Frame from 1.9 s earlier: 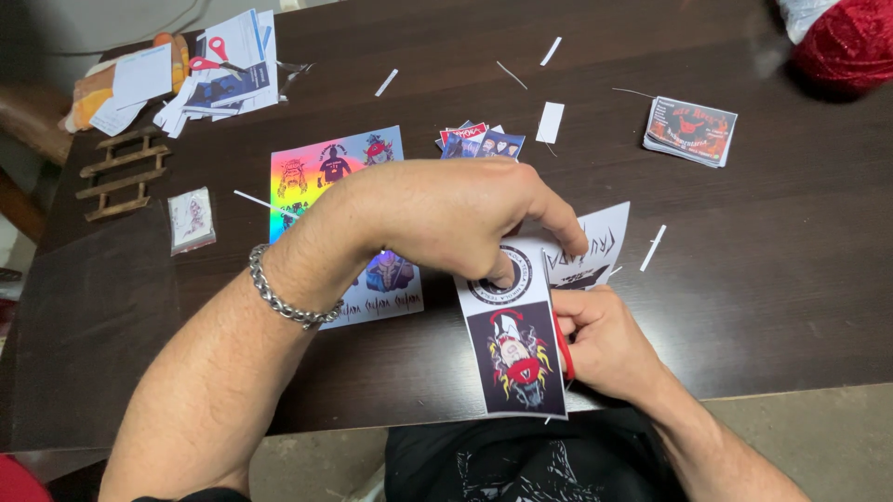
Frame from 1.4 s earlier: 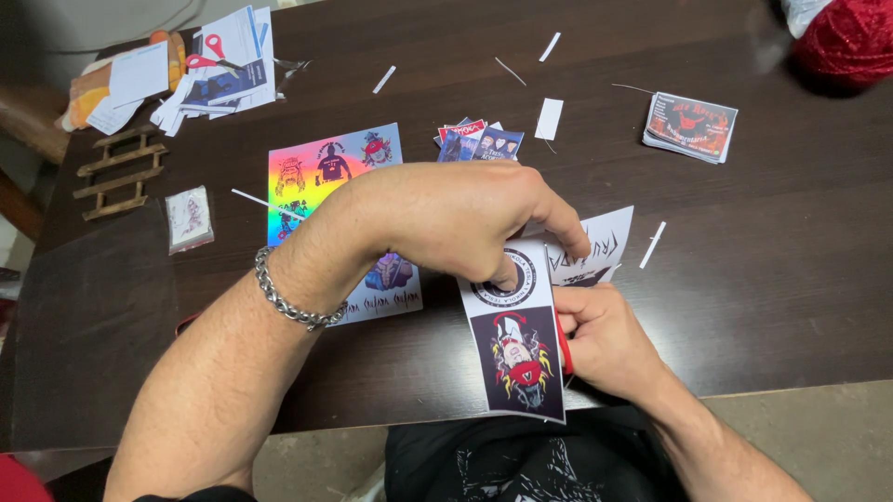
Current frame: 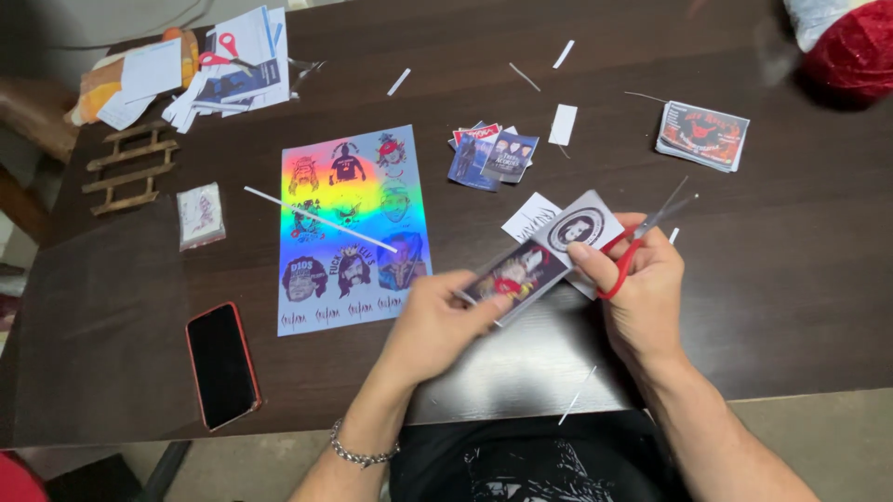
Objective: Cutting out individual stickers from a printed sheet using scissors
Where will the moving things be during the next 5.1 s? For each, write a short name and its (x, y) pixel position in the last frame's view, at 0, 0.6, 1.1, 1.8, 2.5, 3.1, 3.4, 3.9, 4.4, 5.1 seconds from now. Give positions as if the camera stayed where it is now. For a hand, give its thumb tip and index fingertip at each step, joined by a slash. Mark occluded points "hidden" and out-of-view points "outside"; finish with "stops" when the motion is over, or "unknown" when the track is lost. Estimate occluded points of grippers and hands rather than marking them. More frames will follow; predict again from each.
red-handled scissors: (639, 234) (593, 270) (527, 332) (525, 330) (530, 335) (517, 352) (526, 348) (530, 346) (530, 347) (536, 354)
dark sticker with red-capped figure: (513, 280) (446, 269) (455, 279) (455, 283) (458, 294) (440, 334) (450, 325) (455, 321) (457, 323) (462, 327)
white sticker with round portrait logo: (578, 230) (520, 235) (538, 255) (541, 257) (551, 264) (518, 285) (532, 279) (540, 280) (544, 283) (550, 292)
left hand: (510, 301)/(502, 303) (478, 274)/(485, 283) (491, 282)/(496, 287) (496, 287)/(500, 289) (488, 301)/(494, 312) (458, 310)/(511, 293) (478, 296)/(536, 282) (487, 297)/(543, 283) (487, 296)/(548, 286) (480, 289)/(552, 295)
right hand: (572, 241)/(596, 219) (549, 286)/(553, 266) (501, 371)/(501, 354) (492, 368)/(501, 363) (493, 360)/(511, 372) (485, 382)/(500, 388) (493, 382)/(506, 386) stops

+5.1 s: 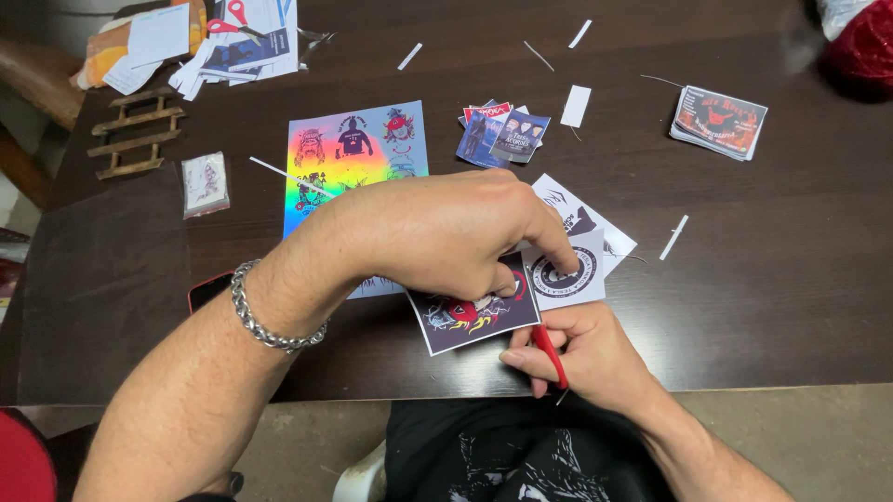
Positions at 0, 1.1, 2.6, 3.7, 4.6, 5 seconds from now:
red-handled scissors: (543, 336) (540, 327) (575, 268) (527, 317) (541, 314) (538, 317)
dark sticker with red-capped figure: (472, 304) (473, 306) (469, 265) (461, 262) (476, 258) (476, 258)
white sticker with round portrait logo: (564, 271) (559, 276) (499, 207) stops
left hand: (492, 266)/(565, 275) (498, 286)/(562, 282) (507, 272)/(509, 289) (510, 262)/(512, 263) (474, 258)/(473, 251) (489, 254)/(484, 274)
right hand: (503, 357)/(517, 367) (501, 351)/(534, 383) (535, 295)/(534, 271) (493, 351)/(495, 340) (501, 344)/(510, 344) (502, 348)/(508, 347)

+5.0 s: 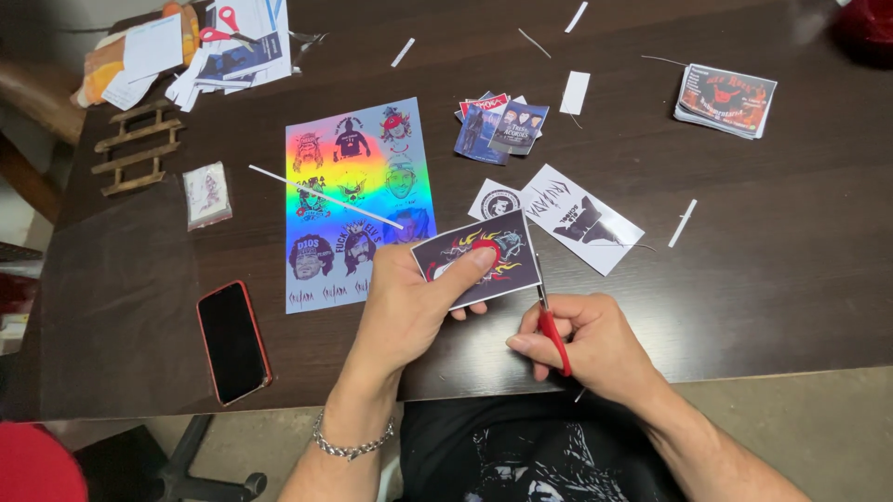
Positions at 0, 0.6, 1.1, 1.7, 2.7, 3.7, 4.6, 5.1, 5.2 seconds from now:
red-handled scissors: (546, 314) (546, 308) (548, 311) (550, 318) (557, 338) (599, 245) (569, 256) (564, 267) (568, 264)
dark sticker with red-capped figure: (477, 259) (482, 260) (486, 268) (489, 278) (494, 291) (503, 274) (496, 266) (491, 280) (492, 280)
left hand: (491, 255)/(487, 275) (501, 256)/(497, 277) (499, 265)/(501, 280) (504, 276)/(503, 286) (511, 290)/(503, 308) (481, 280)/(492, 299) (484, 282)/(487, 290) (470, 266)/(477, 287) (476, 264)/(487, 287)
right hand: (510, 347)/(517, 346) (511, 339)/(519, 343) (511, 338)/(519, 340) (509, 338)/(517, 342) (510, 336)/(509, 328) (542, 269)/(557, 242) (518, 290)/(534, 261) (517, 304)/(529, 272) (518, 300)/(531, 269)

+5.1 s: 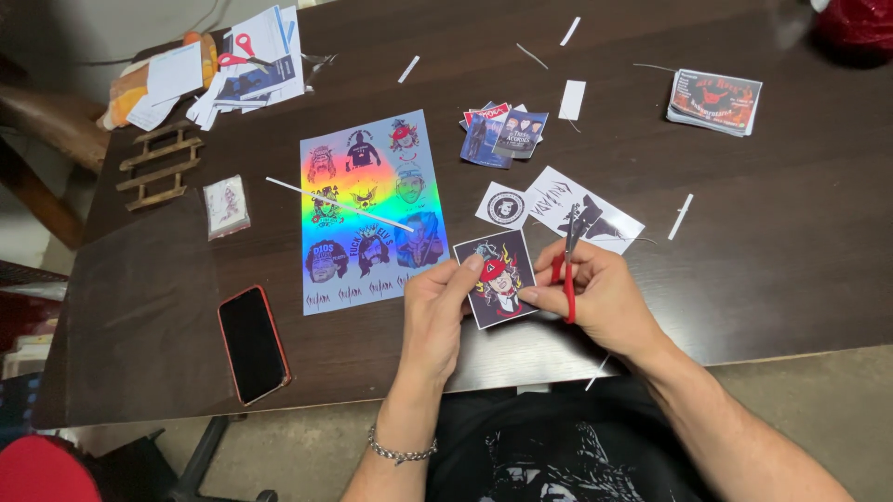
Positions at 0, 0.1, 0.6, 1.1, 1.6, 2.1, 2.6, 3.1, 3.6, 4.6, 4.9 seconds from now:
red-handled scissors: (568, 261) (571, 257) (609, 242) (637, 342) (654, 348) (711, 275) (595, 238) (598, 239) (541, 276) stops
dark sticker with red-capped figure: (498, 278) (499, 278) (472, 140) (484, 138) stops
white sticker with round portrait logo: (505, 206) (505, 206) (505, 206) (505, 206) (505, 206) (498, 202) (531, 247) (525, 243) (482, 206) (496, 222) (496, 222)
thin white paper strip: (599, 371) (599, 371) (599, 371) (599, 371) (582, 342) (659, 233) stops
left hand: (478, 261)/(485, 282) (483, 259)/(495, 281) (463, 132)/(440, 185) (503, 230)/(496, 217) (499, 211)/(473, 182) (505, 217)/(489, 175) (511, 248)/(502, 197) (525, 261)/(521, 270) (502, 222)/(505, 236) (507, 241)/(508, 246) (517, 241)/(517, 248)
right hand: (524, 298)/(535, 267) (524, 294)/(537, 265) (574, 274)/(565, 266) (655, 382)/(609, 376) (645, 393)/(587, 345) (646, 290)/(651, 265) (550, 260)/(563, 230) (545, 263)/(561, 234) (516, 312)/(512, 282) (502, 301)/(512, 295) (501, 303)/(511, 298)

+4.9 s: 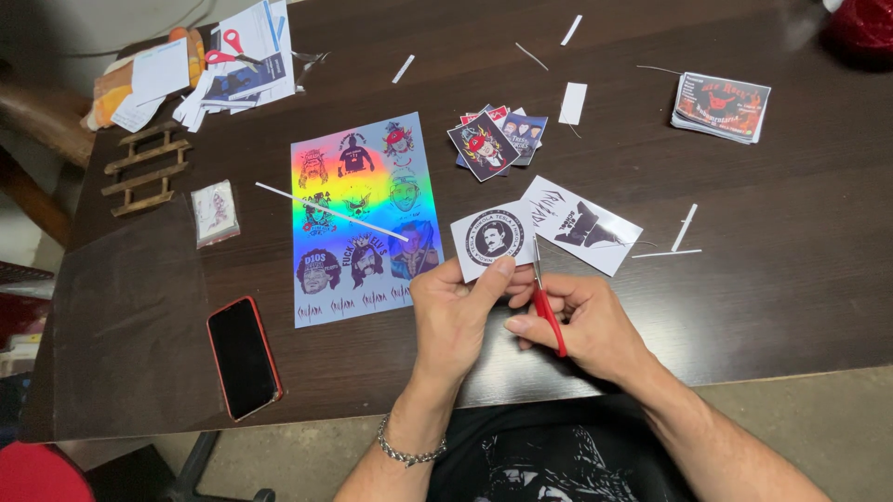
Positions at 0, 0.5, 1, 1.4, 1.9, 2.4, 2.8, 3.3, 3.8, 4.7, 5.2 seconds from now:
red-handled scissors: (540, 294) (542, 295) (541, 295) (543, 294) (543, 296) (545, 300) (543, 300) (544, 302) (555, 269) (599, 242) (525, 309)
white sticker with round portrait logo: (494, 238) (493, 241) (492, 241) (498, 250) (498, 252) (502, 263) (500, 264) (500, 269) (484, 256) (516, 281) (469, 247)
left hand: (517, 259)/(516, 266) (514, 261)/(514, 269) (505, 245)/(500, 261) (513, 251)/(507, 275) (513, 255)/(509, 278) (515, 265)/(509, 287) (511, 266)/(503, 289) (513, 271)/(505, 293) (492, 259)/(485, 282) (509, 297)/(503, 299) (498, 257)/(497, 271)
right hand: (499, 324)/(509, 317) (508, 325)/(511, 317) (506, 326)/(511, 320) (508, 324)/(509, 316) (508, 319)/(513, 321) (506, 323)/(509, 319) (504, 323)/(509, 323) (506, 323)/(507, 319) (520, 295)/(517, 287) (543, 270)/(557, 241) (499, 347)/(497, 322)

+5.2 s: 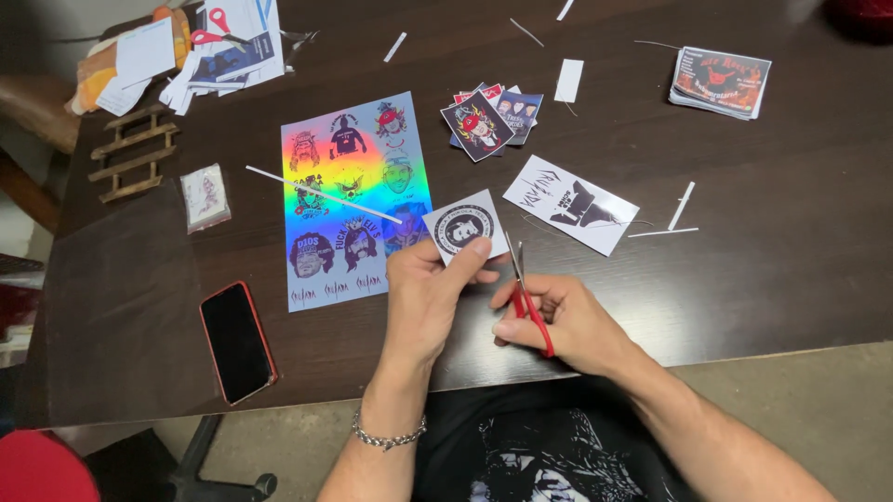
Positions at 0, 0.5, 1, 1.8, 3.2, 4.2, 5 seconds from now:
red-handled scissors: (522, 293) (521, 295) (521, 295) (528, 298) (532, 298) (531, 304) (573, 242)
white sticker with round portrait logo: (465, 230) (471, 239) (472, 242) (483, 241) (491, 255) (490, 266) (492, 242)
left hand: (494, 240)/(493, 254) (497, 255)/(496, 266) (496, 257)/(495, 266) (501, 260)/(491, 261) (500, 267)/(497, 282) (495, 248)/(497, 254) (482, 232)/(485, 277)
right hand: (496, 331)/(493, 306) (493, 331)/(490, 309) (495, 330)/(491, 313) (496, 327)/(499, 324) (496, 324)/(499, 319) (492, 318)/(495, 317) (518, 275)/(530, 241)

